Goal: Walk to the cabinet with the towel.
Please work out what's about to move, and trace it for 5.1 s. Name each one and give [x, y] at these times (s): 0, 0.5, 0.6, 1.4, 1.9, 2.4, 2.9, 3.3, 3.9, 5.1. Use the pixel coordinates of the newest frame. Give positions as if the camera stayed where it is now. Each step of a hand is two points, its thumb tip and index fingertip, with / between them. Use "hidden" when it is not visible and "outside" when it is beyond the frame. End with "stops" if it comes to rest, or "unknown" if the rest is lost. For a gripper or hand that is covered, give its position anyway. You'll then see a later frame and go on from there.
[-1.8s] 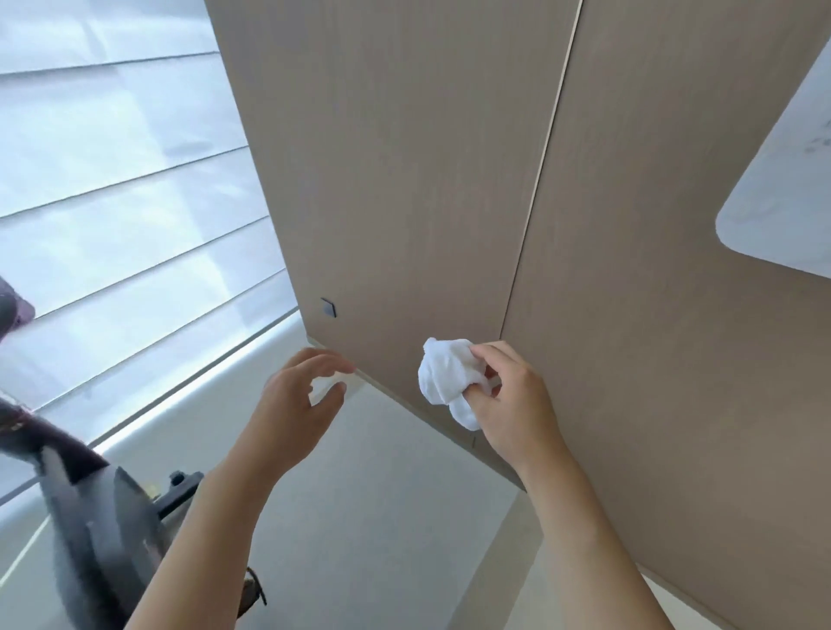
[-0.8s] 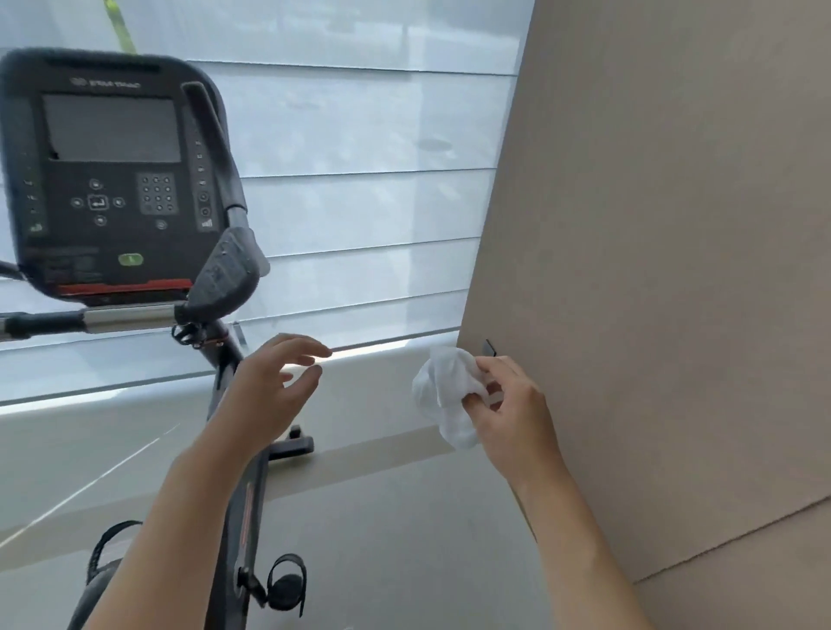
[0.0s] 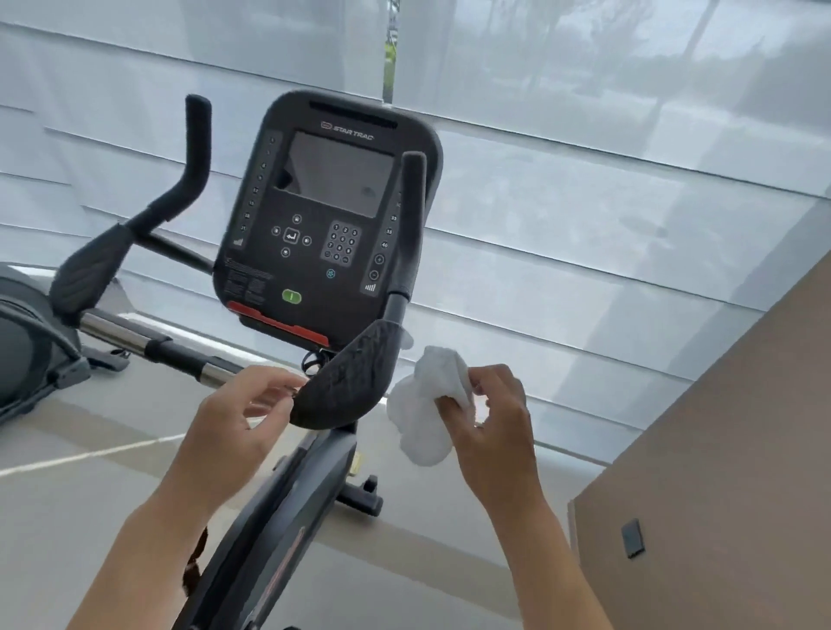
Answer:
white cloth: [427, 403] [366, 319] [340, 336] [299, 393] [352, 302] [351, 390] [372, 335] [295, 427] [371, 339] [325, 342]
left hand: [287, 406]/[305, 386] [280, 386]/[296, 366] [269, 361]/[285, 345] [270, 363]/[264, 383] [273, 364]/[265, 385] [267, 355]/[264, 381] [261, 361]/[260, 381] [258, 366]/[264, 384] [257, 369]/[264, 384] [259, 365]/[257, 382]
right hand: [443, 395]/[453, 390] [373, 336]/[378, 313] [350, 348]/[349, 327] [307, 416]/[314, 381] [360, 306]/[367, 301] [349, 397]/[363, 388] [369, 351]/[381, 326] [276, 440]/[285, 422] [370, 345]/[374, 350] [322, 331]/[335, 342]

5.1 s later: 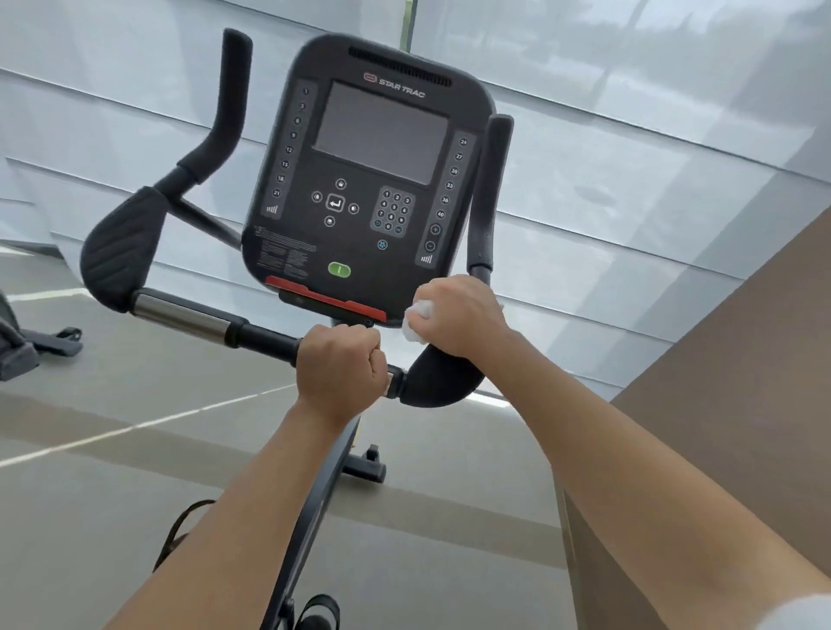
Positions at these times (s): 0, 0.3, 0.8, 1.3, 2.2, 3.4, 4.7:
white cloth: [418, 320] [393, 344] [436, 304] [391, 348] [398, 354] [455, 289] [480, 372]
left hand: [361, 347]/[360, 365] [363, 343]/[360, 366] [363, 337]/[362, 363] [364, 337]/[362, 364] [368, 326]/[362, 363] [359, 344]/[361, 365] [366, 343]/[362, 360]
right hand: [417, 308]/[427, 319] [395, 340]/[413, 356] [438, 289]/[459, 311] [389, 346]/[413, 365] [396, 357]/[402, 363] [459, 296]/[461, 291] [483, 394]/[487, 353]

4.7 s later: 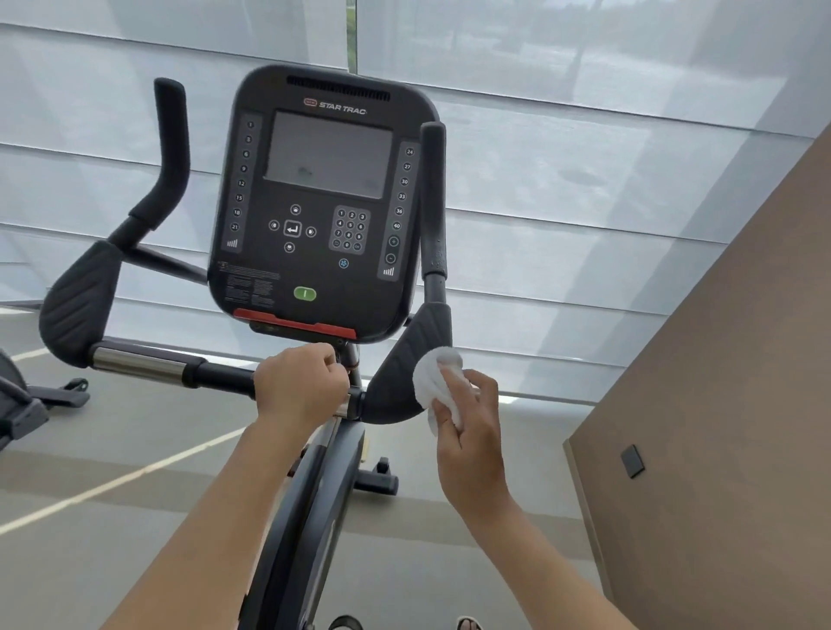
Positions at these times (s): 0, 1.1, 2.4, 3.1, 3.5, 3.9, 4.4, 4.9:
white cloth: [436, 381] [413, 152] [426, 147] [441, 246] [433, 166] [448, 221] [431, 291] [413, 265]
left hand: [325, 366]/[323, 382] [416, 296]/[408, 337] [415, 297]/[412, 339] [414, 297]/[409, 340] [413, 297]/[413, 339] [414, 298]/[413, 339] [405, 308]/[408, 340] [403, 310]/[407, 343]
right hand: [442, 403]/[439, 361] [404, 145]/[433, 133] [424, 168]/[415, 155] [445, 270]/[428, 258] [422, 196]/[414, 191] [420, 252]/[416, 266] [422, 286]/[423, 298] [398, 260]/[405, 269]

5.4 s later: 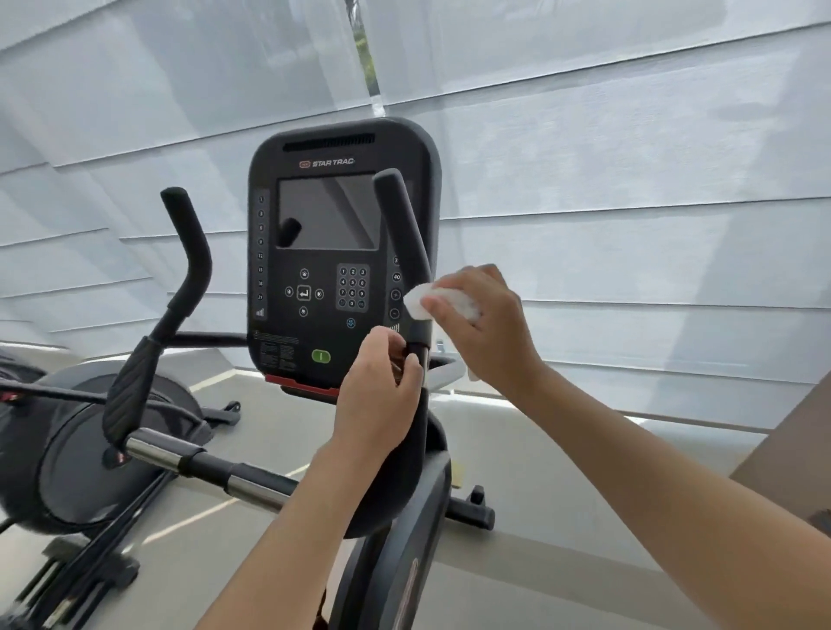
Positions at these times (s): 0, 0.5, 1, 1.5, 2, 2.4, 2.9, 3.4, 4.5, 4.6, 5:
white cloth: [439, 304] [399, 201] [424, 293] [420, 244] [433, 286] [381, 250] [388, 359] [394, 179] [387, 357] [384, 317] [376, 374]
left hand: [411, 354]/[406, 347] [409, 355]/[408, 343] [411, 355]/[408, 344] [413, 353]/[407, 342] [408, 360]/[406, 350] [406, 360]/[403, 354] [394, 403]/[394, 385] [387, 404]/[388, 416] [353, 450]/[355, 473] stops
right hand: [431, 299]/[436, 297] [404, 199]/[398, 177] [430, 281]/[417, 273] [415, 227]/[406, 240] [422, 282]/[446, 268] [376, 261]/[378, 249] [371, 363]/[394, 361] [361, 238]/[378, 238] [378, 359]/[388, 351] [379, 318]/[394, 314] [369, 368]/[383, 377]

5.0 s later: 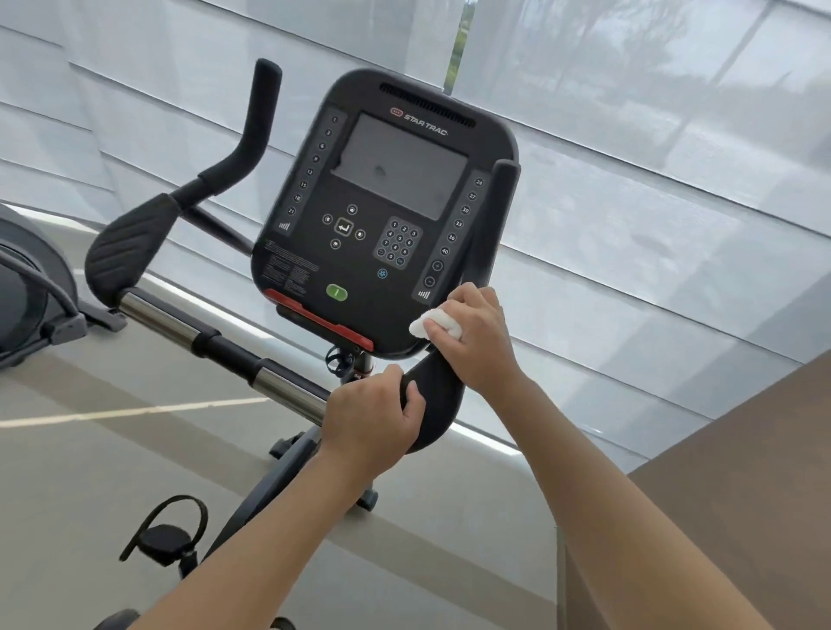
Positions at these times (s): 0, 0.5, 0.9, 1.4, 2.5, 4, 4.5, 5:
white cloth: [435, 325] [456, 406] [471, 316] [457, 383] [487, 373] [387, 370] [372, 377] [400, 353]
left hand: [409, 381]/[396, 401] [409, 387]/[395, 403] [406, 390]/[392, 408] [408, 391]/[396, 406] [408, 392]/[395, 407] [338, 379]/[324, 404] [337, 381]/[323, 407] [335, 392]/[332, 407]
right hand: [433, 318]/[439, 330] [453, 407]/[457, 428] [481, 315]/[490, 303] [454, 391]/[475, 370] [483, 364]/[465, 366] [377, 369]/[420, 389] [370, 378]/[402, 398] [394, 351]/[416, 375]

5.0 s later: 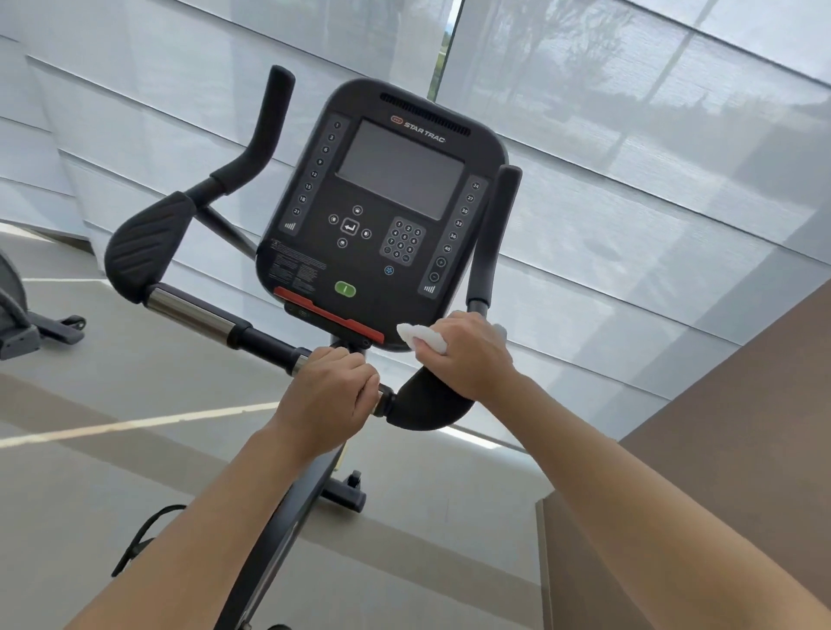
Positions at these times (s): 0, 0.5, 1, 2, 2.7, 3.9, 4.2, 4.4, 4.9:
white cloth: [426, 338] [342, 358] [338, 353] [360, 371] [402, 373] [444, 353] [447, 382] [451, 399] [453, 515]
left hand: [372, 375]/[366, 391] [270, 364]/[266, 333] [267, 363]/[264, 333] [280, 344]/[287, 348] [331, 343]/[328, 373] [335, 347]/[328, 375] [348, 375]/[349, 381] [367, 408]/[366, 374] [467, 567]/[446, 489]
right hand: [422, 336]/[441, 357] [322, 353]/[338, 344] [324, 361]/[348, 372] [337, 367]/[343, 357] [387, 384]/[406, 378] [430, 375]/[426, 364] [448, 419]/[436, 394] [464, 429]/[449, 412] [466, 523]/[455, 509]

